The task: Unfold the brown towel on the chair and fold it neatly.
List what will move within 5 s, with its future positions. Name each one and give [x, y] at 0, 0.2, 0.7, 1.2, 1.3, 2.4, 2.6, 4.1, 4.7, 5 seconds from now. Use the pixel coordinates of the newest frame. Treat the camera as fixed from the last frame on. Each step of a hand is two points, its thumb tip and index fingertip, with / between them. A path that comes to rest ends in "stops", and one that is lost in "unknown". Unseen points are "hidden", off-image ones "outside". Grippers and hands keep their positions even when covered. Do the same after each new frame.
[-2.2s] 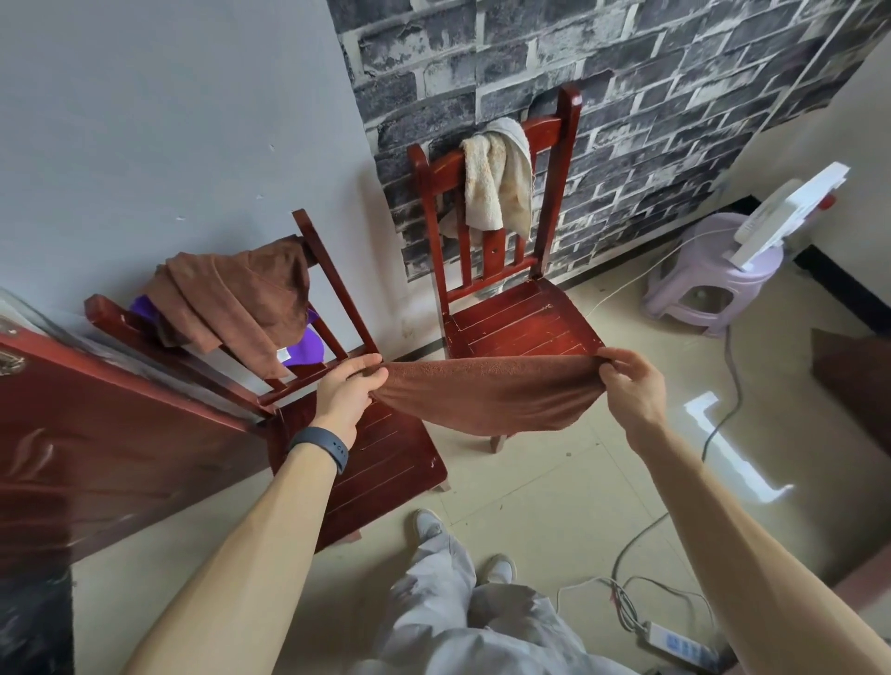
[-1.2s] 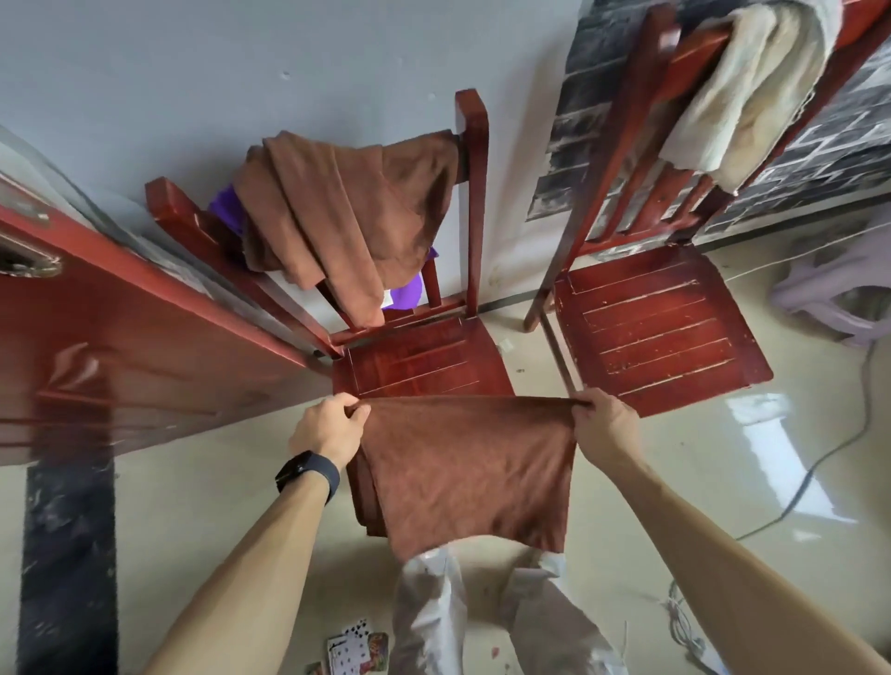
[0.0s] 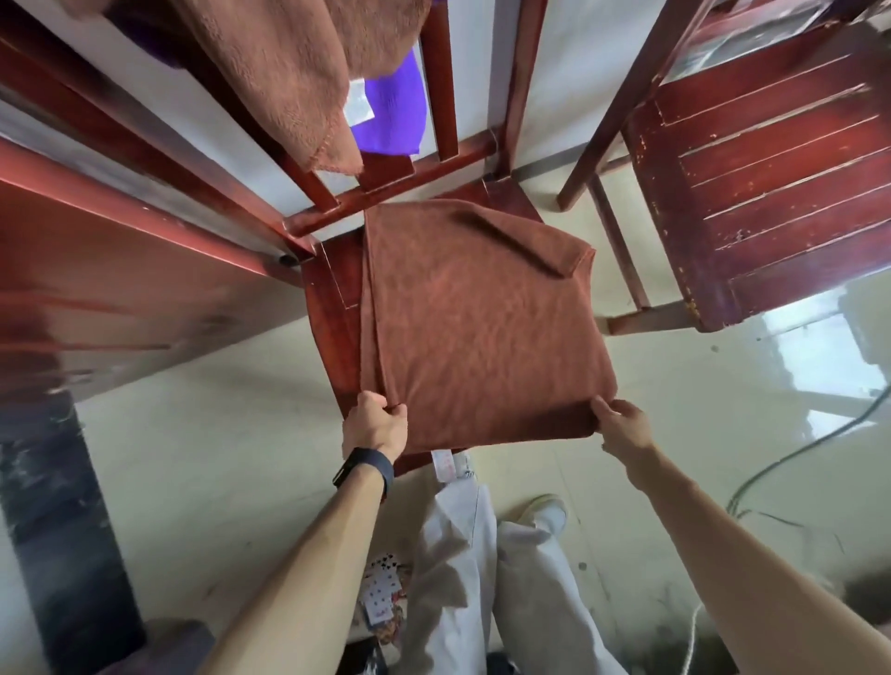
brown towel: [483, 327] [483, 329] [484, 325] [474, 322] [474, 321] [486, 338] [495, 346] [711, 581] [512, 321] [489, 230]
left hand: [399, 404]/[384, 404] [395, 400]/[383, 400] [379, 415]/[378, 406] [339, 399]/[341, 393] [343, 408]/[343, 402] [366, 439]/[368, 429] [367, 438]/[354, 421] [290, 476]/[295, 456] [172, 220]/[179, 211] [184, 296]/[182, 286]
right hand: [594, 401]/[594, 409] [596, 400]/[603, 417] [624, 416]/[618, 419] [604, 418]/[594, 429] [590, 423]/[587, 428] [629, 457]/[613, 442] [649, 452]/[641, 436] outside outside [862, 302]/[850, 282]

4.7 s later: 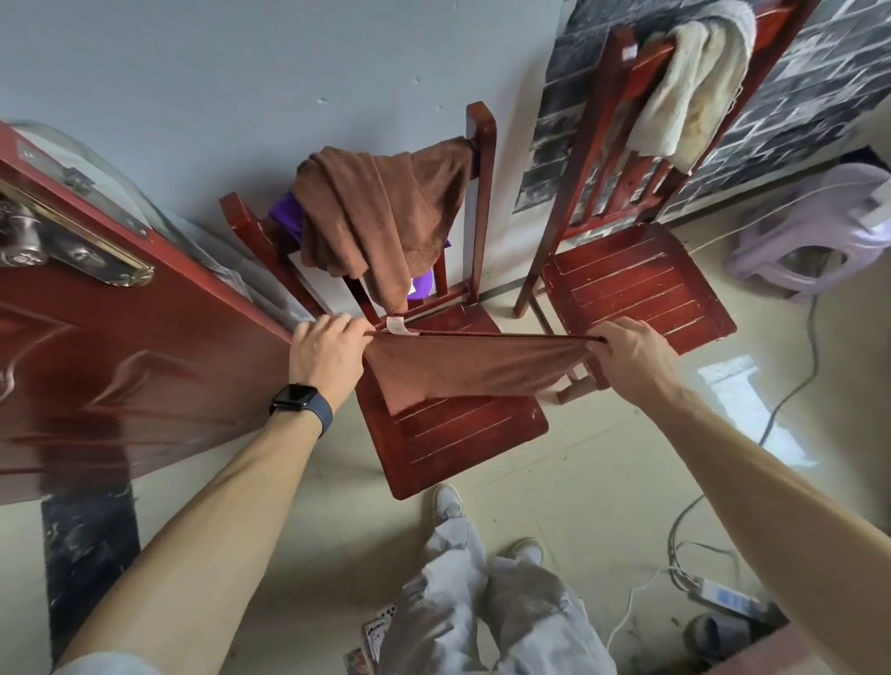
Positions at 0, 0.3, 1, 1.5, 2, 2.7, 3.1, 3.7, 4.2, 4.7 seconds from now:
brown towel: [473, 363] [464, 335] [460, 422] [461, 414] [461, 414] [459, 412] [467, 400] [470, 384] [476, 416] [475, 419]
left hand: [366, 335]/[364, 332] [360, 361]/[357, 358] [388, 468]/[388, 465] [394, 385]/[391, 388] [389, 382]/[386, 385] [426, 410]/[412, 387] [447, 366]/[457, 343] [455, 450]/[435, 442] [456, 477]/[446, 484] [450, 466]/[457, 458]
right hand: [593, 340]/[590, 337] [586, 354]/[585, 348] [549, 463]/[549, 460] [526, 378]/[527, 381] [525, 372]/[525, 374] [480, 401]/[487, 376] [499, 434]/[521, 412] [515, 445]/[525, 442] [524, 474]/[528, 479] [521, 462]/[521, 452]

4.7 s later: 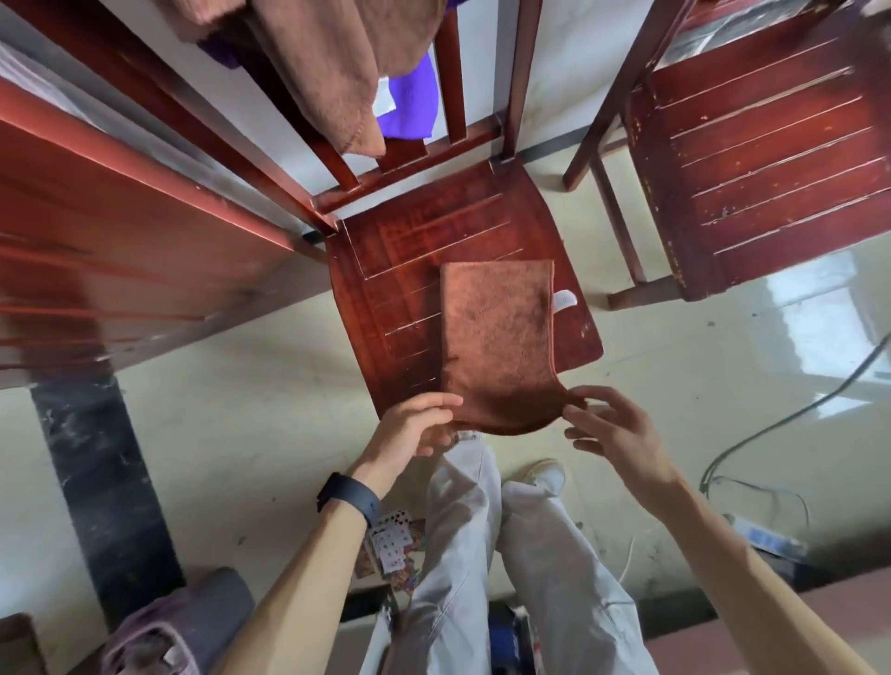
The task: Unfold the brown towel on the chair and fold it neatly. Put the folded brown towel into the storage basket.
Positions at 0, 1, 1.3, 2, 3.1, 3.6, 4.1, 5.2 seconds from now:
brown towel: [498, 345] [501, 311] [498, 308] [497, 309] [619, 331] hidden hidden hidden
left hand: [454, 415]/[466, 403] [449, 261]/[443, 283] [448, 273]/[432, 274] [462, 307]/[442, 269] [540, 293]/[552, 278] unknown
right hand: [566, 416]/[567, 400] [547, 251]/[556, 268] [542, 248]/[559, 267] [528, 301]/[563, 273] [694, 341]/[696, 316] unknown

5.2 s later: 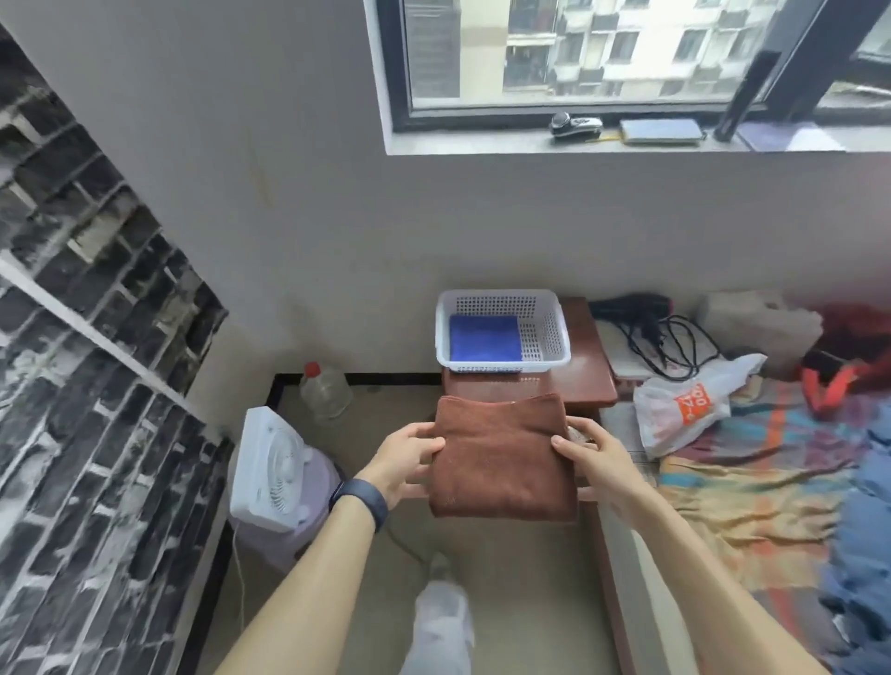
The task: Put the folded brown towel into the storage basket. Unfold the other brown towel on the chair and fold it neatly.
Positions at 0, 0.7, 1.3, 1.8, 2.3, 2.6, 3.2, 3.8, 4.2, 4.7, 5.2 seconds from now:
brown towel: [501, 458] [490, 323] [488, 324] [482, 328] [482, 333] [488, 321] [488, 321] hidden hidden hidden hidden
left hand: [441, 441]/[448, 428] [459, 313]/[453, 316] [467, 309]/[461, 302] [474, 335]/[467, 310] [474, 346]/[467, 315] [467, 325]/[464, 310] [356, 456]/[322, 453] outside unknown
right hand: [551, 439]/[551, 421] [519, 312]/[519, 309] [512, 322]/[516, 321] [496, 325]/[502, 312] [494, 329]/[501, 315] [507, 318]/[503, 310] [382, 373]/[367, 380] outside unknown

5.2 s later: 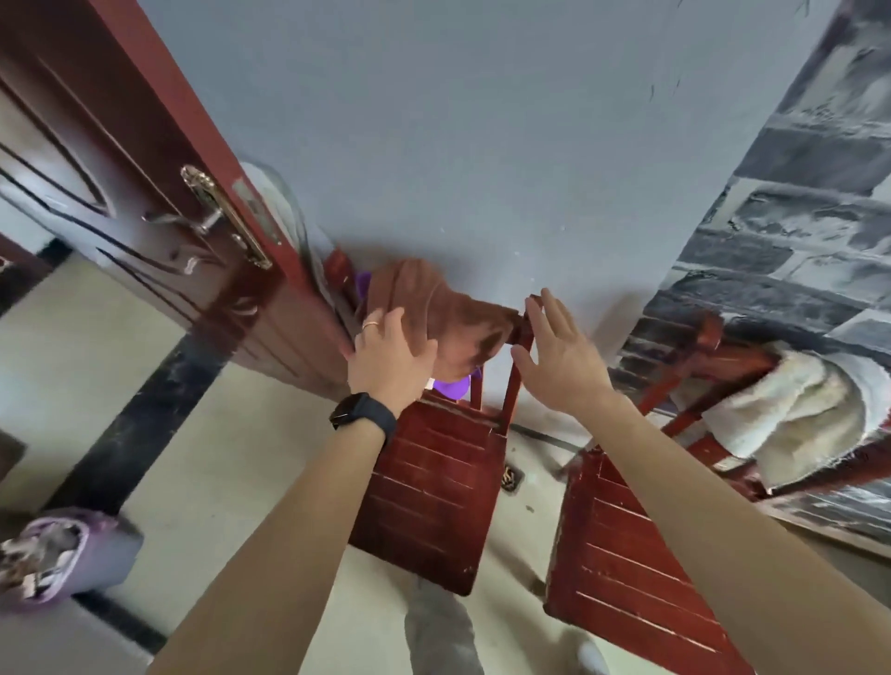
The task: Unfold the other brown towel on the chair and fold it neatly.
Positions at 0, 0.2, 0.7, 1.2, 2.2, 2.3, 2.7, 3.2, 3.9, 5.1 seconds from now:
brown towel: [439, 320] [439, 320] [433, 322] [431, 325] [526, 527] [559, 616] outside [542, 619] [598, 617] [520, 643]
left hand: [432, 341]/[399, 312] [411, 301]/[375, 276] [386, 266]/[386, 272] [405, 262]/[403, 259] [566, 409]/[561, 409] [557, 512]/[552, 445] [620, 644]/[638, 630] [751, 672]/outside [512, 489]/[536, 490] [591, 648]/[601, 611]
right hand: [518, 345]/[534, 298] [507, 345]/[534, 302] [500, 341]/[532, 298] [497, 347]/[532, 309] [753, 488]/[724, 527] [735, 524]/[712, 571] outside outside/[667, 672] outside [550, 667]/[555, 663]

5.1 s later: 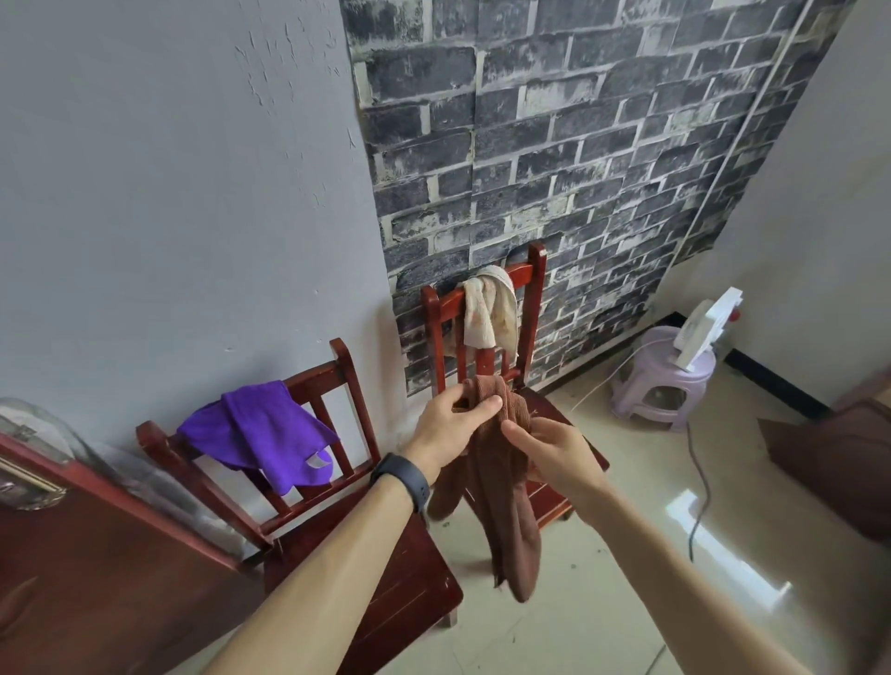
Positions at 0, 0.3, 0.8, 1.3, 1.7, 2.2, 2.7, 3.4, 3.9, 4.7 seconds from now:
brown towel: [497, 480] [486, 479] [468, 480] [456, 483] [426, 472] [395, 543] [371, 619] [351, 613] [350, 568] [363, 573]
left hand: [502, 394]/[496, 392] [493, 422]/[494, 409] [455, 458]/[454, 414] [358, 444]/[359, 433] [319, 449]/[331, 447] [288, 540]/[296, 533] [248, 634]/[253, 633] [243, 589]/[246, 600] [281, 537]/[270, 526] [297, 670]/outside
right hand: [501, 421]/[507, 439] [494, 438]/[507, 428] [495, 416]/[500, 421] [548, 405]/[547, 411] [524, 430]/[526, 410] [504, 472]/[489, 467] [491, 574]/[494, 575] [440, 531]/[437, 536] [406, 500]/[416, 475] [430, 633]/[432, 636]

